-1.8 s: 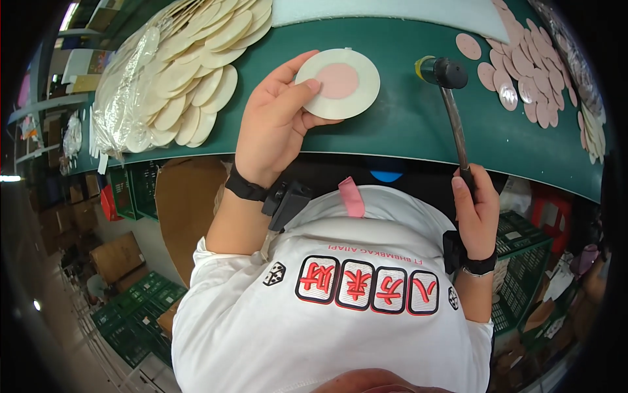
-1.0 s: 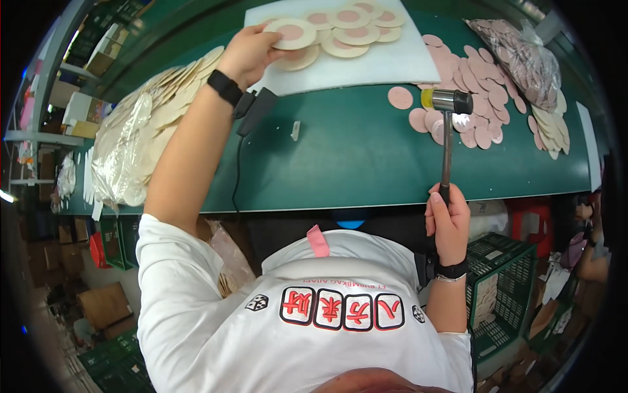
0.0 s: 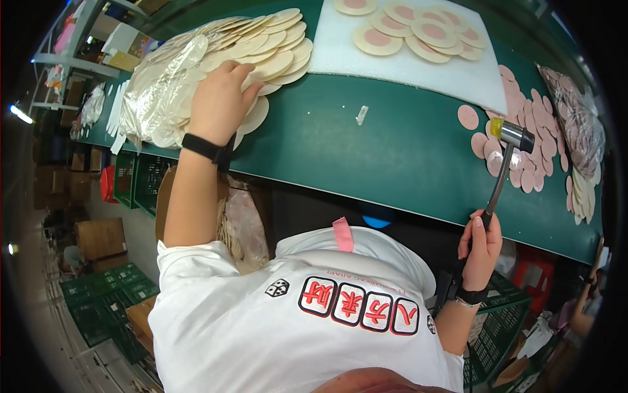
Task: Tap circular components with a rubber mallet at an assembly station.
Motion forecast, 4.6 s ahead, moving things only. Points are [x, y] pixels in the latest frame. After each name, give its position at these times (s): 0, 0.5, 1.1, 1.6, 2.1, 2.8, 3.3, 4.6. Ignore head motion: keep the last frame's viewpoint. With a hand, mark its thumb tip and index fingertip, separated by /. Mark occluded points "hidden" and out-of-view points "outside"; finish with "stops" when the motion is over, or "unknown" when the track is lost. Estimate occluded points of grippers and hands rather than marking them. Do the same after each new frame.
rubber mallet with yellow and black head: [502, 177] [493, 180] [452, 170] [447, 166] stops
large cream plastic disc: hidden hidden [383, 175] [402, 173] [399, 171] [412, 186] [411, 211] [403, 228]
small pink plastic disc: hidden hidden hidden hidden hidden [411, 198] [410, 219] hidden
left hand: [260, 83]/[252, 71] [277, 68]/[274, 63] [360, 177]/[368, 152] [390, 171]/[396, 148] [385, 167]/[396, 152] [396, 200]/[404, 175] [395, 215]/[412, 200] [394, 232]/[404, 217]
right hand: [479, 216]/[473, 214] [469, 224]/[471, 213] [489, 205]/[502, 183] [490, 176]/[502, 161] [512, 166]/[518, 163] [415, 213]/[426, 200] [418, 225]/[435, 218] [407, 233]/[427, 239]

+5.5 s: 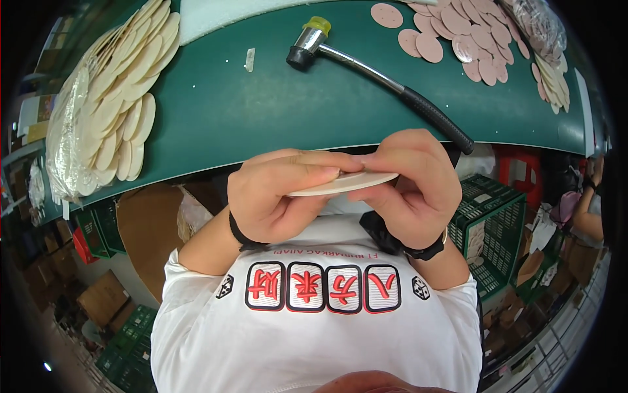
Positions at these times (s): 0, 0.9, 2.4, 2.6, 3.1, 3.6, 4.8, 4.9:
rubber mallet with yellow and black head: [374, 75] [374, 75] [403, 108] [390, 111] [370, 112] [360, 115] [355, 128] [368, 123]
large cream plastic disc: [343, 183] [336, 154] [306, 94] [305, 96] [307, 96] stops
left hand: [327, 188]/[340, 171] [325, 167]/[332, 156] [300, 161]/[299, 126] [303, 163]/[300, 125] [296, 154]/[300, 126] [293, 154]/[302, 127] [292, 166]/[301, 129] [292, 168]/[301, 129]
right hand: [348, 188]/[367, 160] [348, 168]/[356, 161] [425, 175]/[424, 169] [415, 180]/[413, 178] [410, 176]/[419, 165] [405, 174]/[415, 162] [404, 179]/[413, 169] [410, 180]/[419, 168]

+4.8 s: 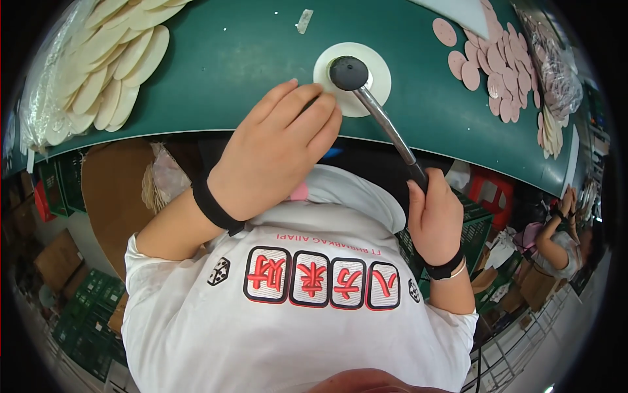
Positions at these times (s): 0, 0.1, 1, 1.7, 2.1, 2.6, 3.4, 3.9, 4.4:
rubber mallet with yellow and black head: [387, 127] [402, 126] [415, 130] [408, 130] [415, 123] [522, 85] [488, 180] [426, 143] [426, 137]
large cream plastic disc: [352, 81] [353, 82] [349, 80] [340, 76] [328, 69] [332, 64] [329, 67] [330, 73] [353, 77]
left hand: [310, 148]/[335, 112] [309, 149]/[336, 112] [302, 148]/[338, 114] [306, 137]/[353, 116] [313, 140]/[344, 94] [315, 128]/[346, 82] [310, 127]/[342, 89] [310, 135]/[338, 97] [333, 130]/[368, 102]
right hand: [415, 185]/[425, 177] [421, 187]/[431, 179] [424, 190]/[433, 186] [421, 195]/[430, 190] [411, 188]/[416, 180] [485, 143]/[478, 138] [448, 204]/[446, 204] [407, 204]/[407, 194] [425, 192]/[425, 185]

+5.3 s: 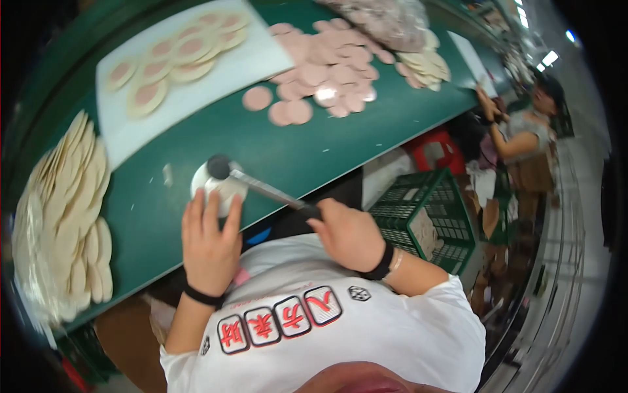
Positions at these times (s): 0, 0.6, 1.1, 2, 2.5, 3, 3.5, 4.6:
rubber mallet with yellow and black head: [267, 190] [270, 177] [279, 176] [268, 189] [259, 193] [254, 188] [287, 165] [279, 177]
large cream plastic disc: [218, 187] [221, 188] [224, 189] [231, 190] [231, 189] [227, 190] [231, 206] [194, 195]
left hand: [235, 232]/[242, 199] [232, 232]/[227, 192] [238, 236]/[236, 194] [240, 235]/[241, 196] [238, 229]/[240, 195] [239, 230]/[235, 198] [245, 239]/[238, 203] [157, 206]/[183, 181]
right hand: [319, 219]/[328, 209] [306, 215]/[312, 201] [321, 213]/[322, 204] [327, 216]/[335, 205] [321, 215]/[332, 204] [320, 206]/[326, 196] [331, 199]/[331, 198] [325, 200]/[330, 199]

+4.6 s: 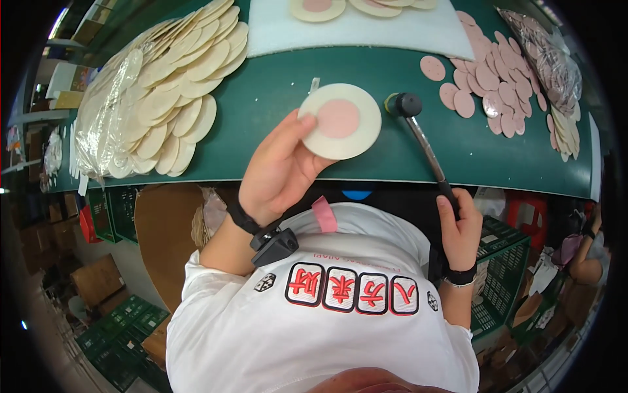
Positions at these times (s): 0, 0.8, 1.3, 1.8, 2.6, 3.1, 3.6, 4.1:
large cream plastic disc: [339, 121] outside outside outside hidden hidden hidden hidden
small pink plastic disc: [338, 118] outside outside outside hidden hidden hidden hidden
large cream plastic disc: hidden hidden hidden [315, 100] [349, 126] [383, 145] [380, 162] [382, 197]
small pink plastic disc: [464, 104] [464, 104] [464, 104] [464, 104] [465, 109] [396, 167] [384, 173] hidden
left hand: [295, 111]/[330, 102] outside [222, 75]/[211, 72] [280, 97]/[286, 88] [327, 134]/[331, 110] [359, 154]/[368, 126] [364, 178]/[366, 154] [360, 193]/[367, 183]
right hand: [443, 198]/[445, 199] [440, 198]/[442, 199] [446, 198]/[449, 199] [453, 187]/[468, 178] [469, 109]/[471, 92] [400, 183]/[406, 169] [397, 184]/[410, 173] [393, 205]/[406, 198]

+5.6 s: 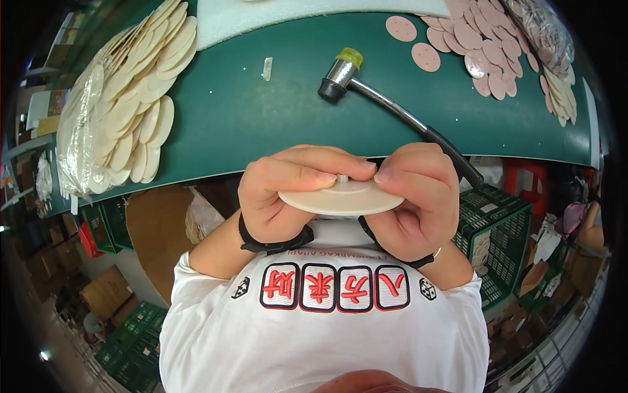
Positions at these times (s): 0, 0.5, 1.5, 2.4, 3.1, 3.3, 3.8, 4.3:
rubber mallet with yellow and black head: [395, 109] [395, 109] [395, 109] [395, 109] [395, 109] [395, 109] [432, 120] [392, 126]
large cream plastic disc: [341, 198] [344, 183] [342, 153] [337, 141] [325, 148] [276, 127] [305, 116] [310, 117]
left hand: [324, 196]/[328, 177] [330, 178]/[331, 169] [337, 162]/[340, 153] [314, 154]/[316, 132] [285, 160]/[298, 143] [265, 155]/[274, 134] [321, 171]/[317, 136] [309, 166]/[306, 128]
right hand: [358, 188]/[375, 175] [356, 184]/[369, 167] [351, 169]/[351, 155] [362, 159]/[359, 142] [375, 162]/[389, 134] [426, 147]/[440, 121] [442, 180]/[443, 170] [406, 187]/[413, 171]

